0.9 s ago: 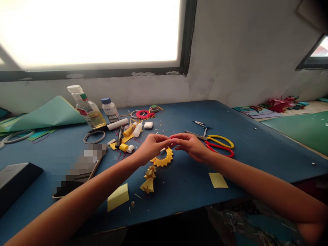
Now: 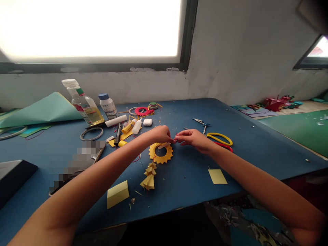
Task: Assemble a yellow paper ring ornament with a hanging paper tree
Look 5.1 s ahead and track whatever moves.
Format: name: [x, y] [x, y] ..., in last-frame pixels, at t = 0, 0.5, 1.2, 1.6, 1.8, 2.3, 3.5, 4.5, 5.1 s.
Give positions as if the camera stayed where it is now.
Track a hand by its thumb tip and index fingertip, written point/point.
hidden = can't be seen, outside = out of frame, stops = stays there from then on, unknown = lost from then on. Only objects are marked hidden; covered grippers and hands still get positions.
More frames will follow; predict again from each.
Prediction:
wooden craft stick: hidden [173, 140] [154, 140] [152, 139] [153, 139] [155, 139] [161, 145] [160, 147] [159, 142]
short red string: [174, 140] [172, 142] [168, 145] [164, 145] [164, 146] [164, 146] [163, 146] [164, 145] [164, 144]
left hand: [173, 142]/[169, 142] [173, 143]/[169, 144] [160, 141]/[156, 142] [158, 138]/[153, 140] [159, 137]/[155, 141] [160, 137]/[157, 141] [166, 144]/[165, 149] [167, 147]/[165, 150] [165, 142]/[163, 146]
right hand: [175, 138]/[175, 138] [174, 160]/[169, 162] [166, 145]/[167, 146] [162, 145]/[163, 145] [161, 147]/[162, 146] [162, 147]/[162, 147] [163, 147]/[164, 147] [166, 143]/[167, 145] [164, 143]/[164, 144]

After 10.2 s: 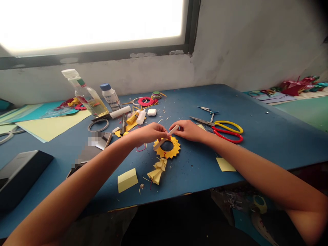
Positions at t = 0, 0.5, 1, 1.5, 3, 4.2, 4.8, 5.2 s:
wooden craft stick: [167, 137] [166, 123] [170, 132] [184, 133] [184, 135] [183, 132] [186, 129] [183, 129]
left hand: [172, 136]/[168, 140] [170, 122]/[167, 126] [174, 126]/[171, 131] [168, 130]/[172, 133] [169, 134]/[166, 135] [171, 137]/[171, 137] stops
right hand: [174, 133]/[170, 132] [170, 128]/[170, 130] [178, 119]/[179, 122] [193, 133]/[190, 133] [193, 134]/[192, 135] [190, 132]/[188, 133] [192, 130]/[190, 130] [176, 132]/[174, 131]

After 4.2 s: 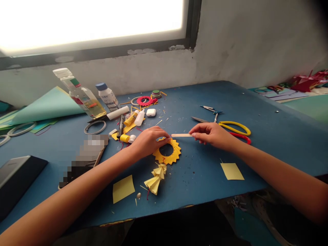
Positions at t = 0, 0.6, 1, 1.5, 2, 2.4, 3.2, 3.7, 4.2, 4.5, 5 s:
left hand: [171, 140]/[171, 140] [171, 141]/[173, 141] [170, 142]/[172, 142] [170, 141]/[171, 141] [170, 141]/[170, 141] [170, 141]/[171, 143] [169, 143]/[170, 143] [170, 146]/[170, 146] stops
right hand: [192, 136]/[189, 136] [194, 133]/[192, 133] [177, 135]/[174, 134] [171, 135]/[170, 136] [172, 136]/[171, 136] [172, 136]/[171, 136] [174, 140]/[173, 141] [174, 139]/[173, 140] [171, 140]/[171, 140] [170, 139]/[170, 140] [175, 139]/[173, 140]

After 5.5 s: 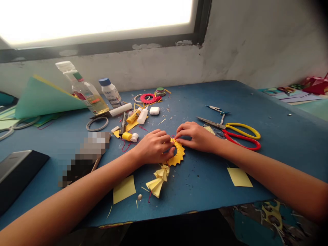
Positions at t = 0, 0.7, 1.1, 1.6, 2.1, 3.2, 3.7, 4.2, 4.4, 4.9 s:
wooden craft stick: hidden hidden hidden hidden [185, 130] [178, 139] [178, 139] [180, 141] [181, 141] [178, 139]
left hand: [175, 148]/[172, 148] [175, 148]/[174, 147] [175, 148]/[174, 148] [174, 148]/[176, 145] [174, 148]/[175, 145] [170, 143]/[167, 148] [167, 143]/[174, 140] stops
right hand: [177, 141]/[176, 141] [175, 139]/[176, 139] [175, 139]/[175, 137] [179, 133]/[179, 133] [187, 131]/[187, 134] [184, 140]/[180, 140] [184, 141]/[180, 144] [186, 141]/[185, 147] [187, 141]/[187, 145] [184, 141]/[181, 143]

